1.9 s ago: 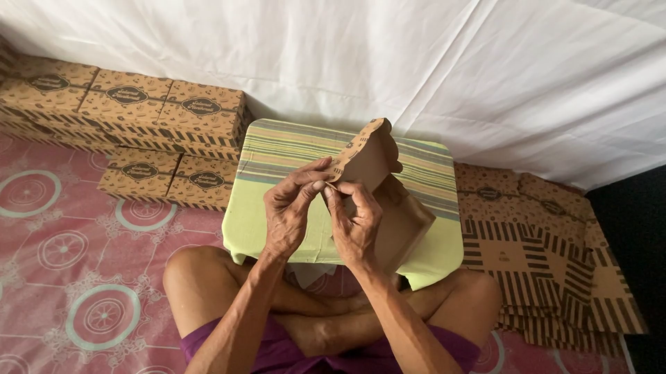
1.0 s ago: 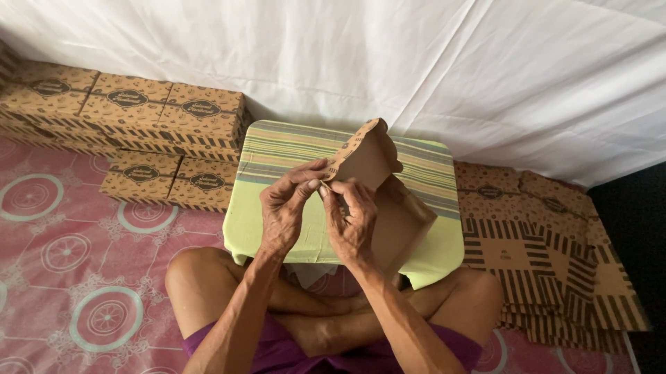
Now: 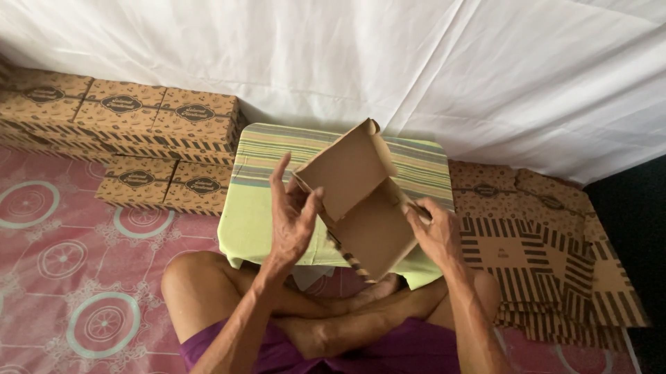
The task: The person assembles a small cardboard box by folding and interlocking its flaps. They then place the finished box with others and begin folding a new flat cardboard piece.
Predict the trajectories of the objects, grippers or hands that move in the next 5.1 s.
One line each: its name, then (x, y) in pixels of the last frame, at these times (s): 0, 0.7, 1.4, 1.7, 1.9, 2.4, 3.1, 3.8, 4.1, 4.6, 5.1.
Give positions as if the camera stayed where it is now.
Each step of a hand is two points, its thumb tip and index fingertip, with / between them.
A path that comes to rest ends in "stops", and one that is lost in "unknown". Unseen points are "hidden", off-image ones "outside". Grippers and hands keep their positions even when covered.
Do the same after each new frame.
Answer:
small brown patterned cardboard box: (360, 202) (322, 199) stops
left hand: (318, 192)/(285, 160) (284, 144)/(290, 122) (380, 170)/(371, 166) (374, 164)/(374, 166) (371, 166)/(372, 169) (371, 167)/(372, 172) (370, 170)/(368, 176) (370, 176)/(370, 181) (369, 172)/(369, 177) (364, 173)/(365, 177) (365, 171)/(360, 176)
right hand: (406, 211)/(409, 210) (384, 181)/(400, 168) (375, 171)/(382, 163) (385, 170)/(385, 165) (386, 168)/(387, 166) (385, 169)/(383, 169) (385, 171)/(383, 173) (380, 172)/(381, 172) (381, 175)/(383, 173) (379, 188)/(379, 171) (375, 189)/(376, 171)

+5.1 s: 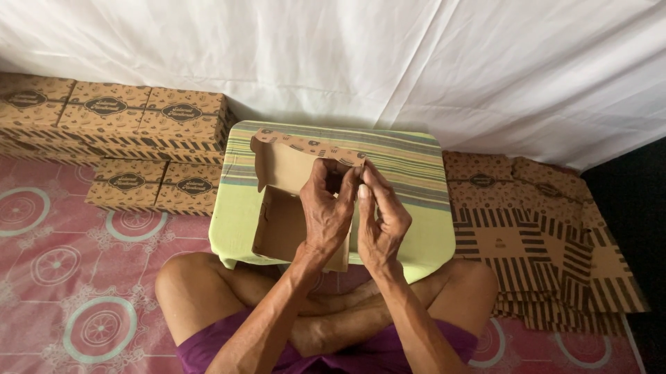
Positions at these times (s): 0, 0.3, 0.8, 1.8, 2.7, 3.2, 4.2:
small brown patterned cardboard box: (309, 198) (310, 199) (326, 191) (332, 195) (333, 199) stops
left hand: (354, 169)/(349, 174) (357, 177)/(351, 180) (266, 171)/(264, 165) (271, 163)/(276, 179) (276, 166)/(274, 183) (279, 170)/(272, 185) (283, 173)/(279, 169)
right hand: (364, 187)/(365, 168) (359, 174)/(364, 159) (386, 155)/(381, 144) (387, 162)/(391, 177) (391, 168)/(395, 188) (390, 167)/(397, 186) (397, 177)/(393, 158)

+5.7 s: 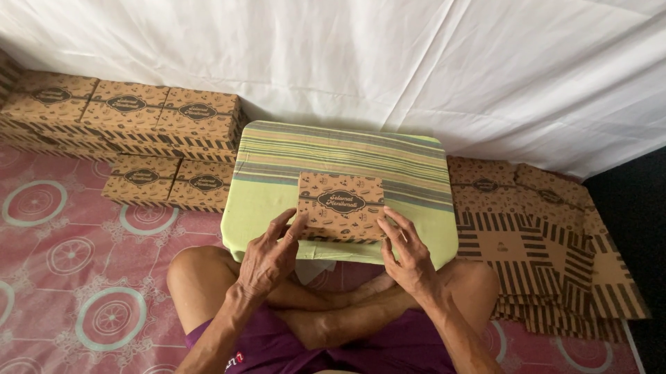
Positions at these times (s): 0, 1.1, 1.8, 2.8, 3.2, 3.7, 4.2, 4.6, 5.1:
left hand: (288, 237)/(305, 216) (289, 247)/(302, 221) (331, 238)/(344, 225) (338, 239)/(347, 229) (298, 231)/(310, 221) (301, 201)/(292, 227) (305, 191)/(297, 217) (302, 174)/(297, 201) (301, 164)/(301, 189)
right hand: (387, 239)/(377, 221) (382, 241)/(373, 224) (347, 233)/(342, 228) (347, 233)/(344, 229) (377, 229)/(372, 228) (379, 205)/(382, 225) (379, 205)/(382, 225) (378, 204)/(381, 224) (379, 199)/(381, 224)

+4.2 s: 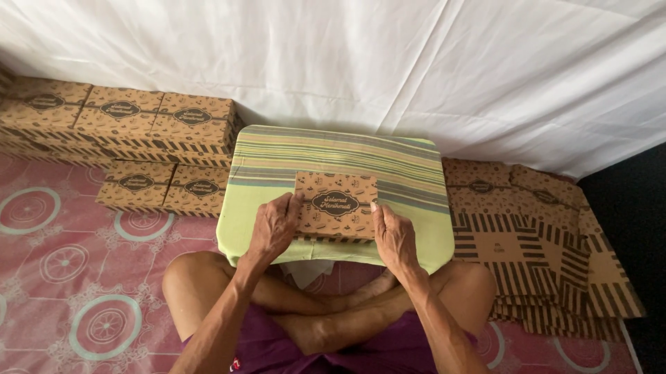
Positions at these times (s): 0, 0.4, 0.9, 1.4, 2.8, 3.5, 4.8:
left hand: (301, 196)/(293, 223) (297, 179)/(293, 206) (297, 169)/(297, 194) (296, 166)/(292, 189) (312, 174)/(313, 175) (331, 177)/(328, 179) (328, 175)/(324, 182)
right hand: (376, 209)/(379, 229) (374, 208)/(377, 228) (375, 203)/(377, 228) (378, 187)/(385, 204) (361, 174)/(360, 180) (353, 174)/(349, 181) (344, 176)/(347, 183)

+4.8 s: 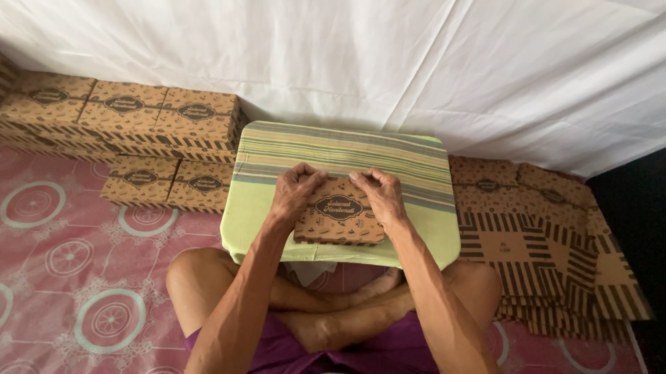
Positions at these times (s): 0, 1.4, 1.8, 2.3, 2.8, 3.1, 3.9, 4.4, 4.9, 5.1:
left hand: (333, 173)/(329, 181) (326, 170)/(324, 177) (312, 166)/(320, 183) (318, 182)/(308, 164) (341, 243)/(347, 211) (339, 241)/(344, 218) (334, 241)/(337, 220) (307, 241)/(327, 221) (293, 242)/(306, 221) (301, 242)/(308, 221)
right hand: (349, 174)/(352, 181) (349, 174)/(350, 178) (361, 170)/(358, 181) (365, 184)/(369, 168) (342, 243)/(344, 209) (346, 238)/(339, 218) (347, 241)/(340, 226) (361, 244)/(348, 228) (368, 243)/(365, 225) (359, 247)/(362, 227)

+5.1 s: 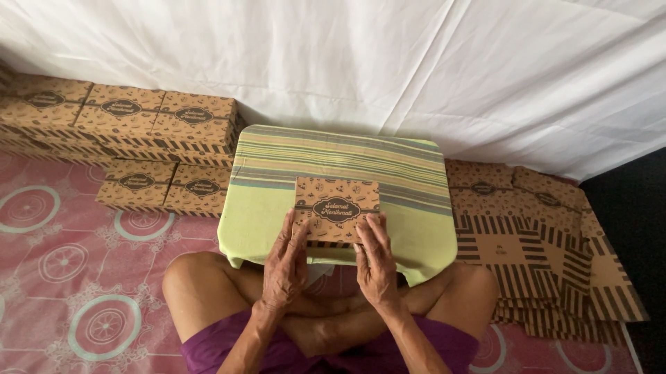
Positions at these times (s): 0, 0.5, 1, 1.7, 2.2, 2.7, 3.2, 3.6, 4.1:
small brown patterned cardboard box: (337, 211) (336, 211) (337, 212) (337, 212) (322, 219) (282, 202) (121, 170) (33, 177) (61, 173)
left hand: (299, 243)/(307, 222) (301, 244)/(306, 222) (333, 215)/(315, 184) (292, 229)/(278, 209) (288, 255)/(275, 233) (261, 236)/(254, 230) (132, 200)/(139, 199) (34, 199)/(35, 207) (44, 197)/(50, 193)
right hand: (358, 247)/(360, 227) (357, 247)/(360, 227) (346, 213)/(360, 180) (374, 226)/(393, 197) (358, 243)/(375, 221) (325, 240)/(339, 216) (280, 221)/(281, 205) (290, 224)/(288, 214) (292, 231)/(291, 219)

